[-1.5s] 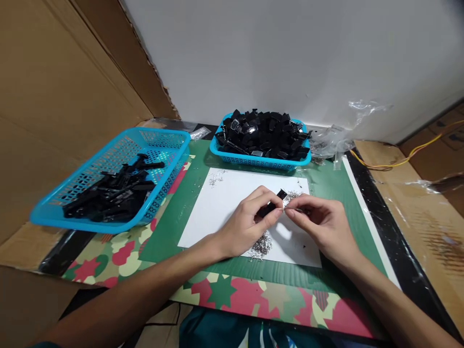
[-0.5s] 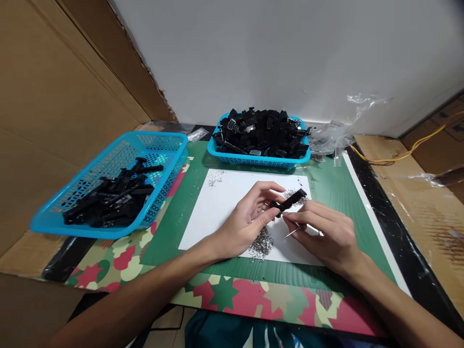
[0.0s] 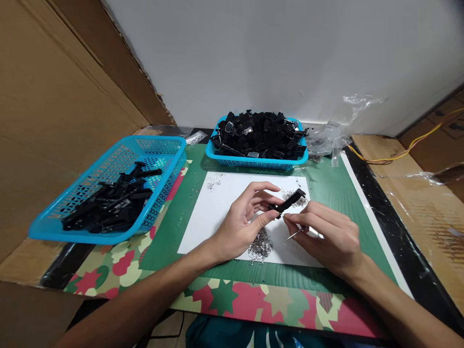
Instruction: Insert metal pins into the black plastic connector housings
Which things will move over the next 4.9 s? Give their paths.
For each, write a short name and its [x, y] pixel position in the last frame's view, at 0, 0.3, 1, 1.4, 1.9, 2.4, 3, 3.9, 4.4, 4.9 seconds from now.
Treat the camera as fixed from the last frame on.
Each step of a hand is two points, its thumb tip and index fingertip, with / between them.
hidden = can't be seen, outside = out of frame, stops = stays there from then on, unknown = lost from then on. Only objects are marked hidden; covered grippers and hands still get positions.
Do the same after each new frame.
black plastic connector housing: [289, 202] [289, 201] [289, 201] [290, 207] [280, 213] [285, 216] [279, 218] [265, 184] [255, 176] [257, 179]
thin metal pick tool: [297, 233] [294, 232] [295, 229] [293, 229] [304, 216] [309, 195] [295, 199] [279, 209] [271, 214] [267, 213]
left hand: [280, 214]/[278, 191] [280, 214]/[279, 190] [281, 208]/[290, 192] [277, 205]/[292, 205] [278, 218]/[278, 211] [279, 223]/[281, 216] [279, 223]/[280, 219] [258, 190]/[255, 188] [254, 186]/[254, 184] [257, 187]/[257, 187]
right hand: [291, 220]/[287, 225] [291, 220]/[285, 222] [290, 218]/[282, 218] [294, 216]/[285, 220] [289, 214]/[284, 216] [297, 202]/[297, 201] [285, 208]/[289, 211] [313, 187]/[305, 188] [267, 215]/[261, 220] [265, 214]/[260, 216]

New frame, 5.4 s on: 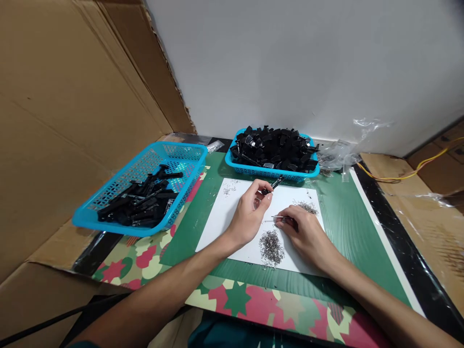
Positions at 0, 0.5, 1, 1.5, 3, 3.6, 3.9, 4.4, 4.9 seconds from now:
black plastic connector housing: [273, 187] [279, 192] [287, 199] [289, 200] [274, 189] [275, 192] [276, 192] [294, 202] [287, 199]
thin metal pick tool: [278, 219] [295, 208] [295, 213] [300, 214] [308, 200] [298, 193] [302, 194] [301, 213] [301, 210]
left hand: [273, 194]/[273, 193] [279, 204]/[283, 207] [287, 206]/[285, 215] [289, 211]/[290, 217] [271, 198]/[279, 202] [270, 203]/[280, 206] [273, 204]/[283, 207] [295, 212]/[291, 224] [289, 211]/[288, 217]
right hand: [279, 222]/[276, 225] [289, 211]/[287, 215] [292, 213]/[287, 212] [293, 214]/[290, 216] [303, 201]/[302, 204] [291, 198]/[293, 201] [290, 196]/[296, 200] [296, 213]/[295, 218] [289, 212]/[290, 217]

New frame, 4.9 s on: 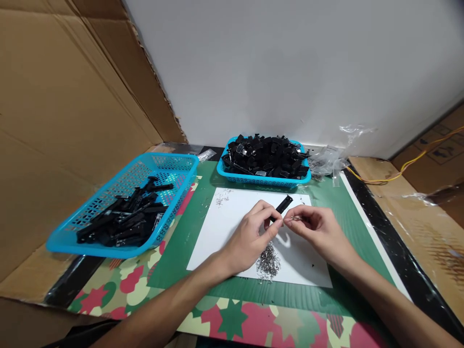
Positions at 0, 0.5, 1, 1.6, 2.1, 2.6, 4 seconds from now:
black plastic connector housing: [281, 208] [280, 222] [283, 229] [282, 230] [283, 232] [283, 233] [273, 209]
thin metal pick tool: [296, 219] [308, 214] [303, 220] [300, 222] [303, 225] [311, 203] [317, 203]
left hand: [284, 221]/[284, 227] [285, 230]/[286, 222] [287, 238]/[290, 231] [285, 238]/[287, 233] [284, 241]/[288, 235] [284, 244]/[287, 236] [271, 204]/[269, 206]
right hand: [283, 222]/[286, 226] [298, 217]/[302, 222] [295, 225]/[296, 231] [296, 227]/[298, 235] [299, 224]/[301, 238] [304, 205]/[305, 215] [310, 204]/[306, 213]

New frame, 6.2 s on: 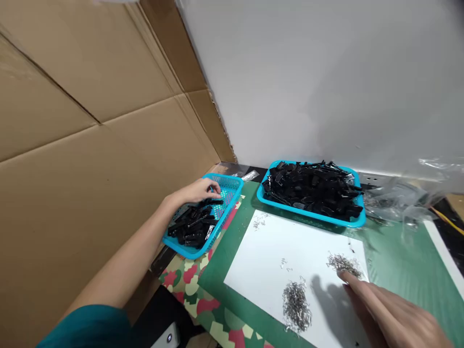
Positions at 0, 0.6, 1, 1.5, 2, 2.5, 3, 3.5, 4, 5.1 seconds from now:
black plastic connector housing: [212, 191] [217, 178] [307, 241] [309, 234] [313, 248] [314, 253] [320, 261] [317, 256] [329, 258] [334, 267]
thin metal pick tool: hidden hidden [323, 277] [333, 266] [332, 276] [332, 292] [337, 301] [350, 304] [344, 309] [348, 302]
left hand: [225, 197]/[219, 196] [223, 183]/[224, 180] [311, 245]/[312, 237] [311, 244]/[315, 258] [322, 261]/[320, 274] [324, 265]/[324, 278] [325, 271]/[322, 289] [321, 273]/[327, 283] [323, 276]/[323, 243] [323, 280]/[343, 256]

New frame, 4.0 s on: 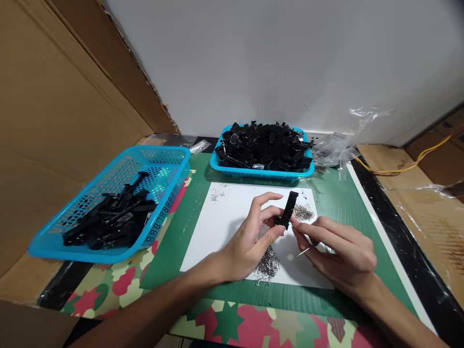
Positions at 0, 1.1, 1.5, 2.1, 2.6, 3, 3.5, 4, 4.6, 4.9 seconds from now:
black plastic connector housing: [289, 210] [294, 217] [296, 221] [289, 225] [292, 232] [290, 232] [290, 229] [264, 157] [256, 180] [256, 189]
thin metal pick tool: [305, 250] [308, 243] [307, 243] [309, 222] [310, 209] [303, 211] [306, 215] [323, 213] [285, 225] [276, 229]
left hand: [285, 228]/[282, 198] [286, 232]/[300, 204] [285, 227]/[303, 214] [285, 234]/[286, 224] [287, 239]/[288, 230] [287, 238]/[289, 230] [284, 234]/[286, 228] [256, 164]/[257, 153] [252, 181]/[251, 177] [254, 194]/[253, 190]
right hand: [302, 229]/[294, 231] [303, 232]/[291, 231] [308, 227]/[296, 230] [305, 226]/[289, 220] [298, 217]/[300, 217] [291, 220]/[294, 223] [296, 220]/[296, 224] [315, 219]/[314, 219] [289, 227]/[279, 231] [275, 231]/[268, 235]

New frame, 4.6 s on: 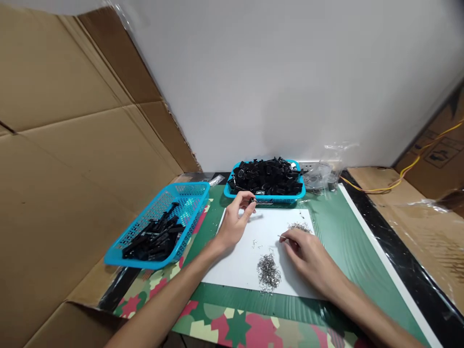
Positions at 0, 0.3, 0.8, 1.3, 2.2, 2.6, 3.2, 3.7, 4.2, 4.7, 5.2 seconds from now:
black plastic connector housing: [258, 202] [259, 209] [263, 213] [265, 215] [272, 228] [273, 220] [275, 222] [276, 239] [281, 247] stops
thin metal pick tool: [285, 239] [278, 244] [314, 224] [294, 219] [284, 235] [283, 231] [283, 233] [299, 237] [299, 236] [299, 235] [303, 234]
left hand: [255, 203]/[255, 201] [258, 213]/[257, 210] [261, 219]/[260, 215] [262, 224]/[265, 223] [275, 236]/[276, 239] [273, 227]/[273, 232] [273, 228]/[275, 233] [279, 246]/[282, 239] [282, 259]/[287, 251] [282, 257]/[287, 251] [280, 253]/[284, 250]
right hand: [287, 240]/[280, 245] [277, 245]/[273, 249] [305, 222]/[307, 227] [290, 222]/[290, 224] [278, 236]/[281, 231] [275, 234]/[274, 237] [276, 235]/[276, 238] [292, 242]/[300, 251] [295, 244]/[300, 251] [294, 241]/[301, 250] [296, 236]/[296, 244]

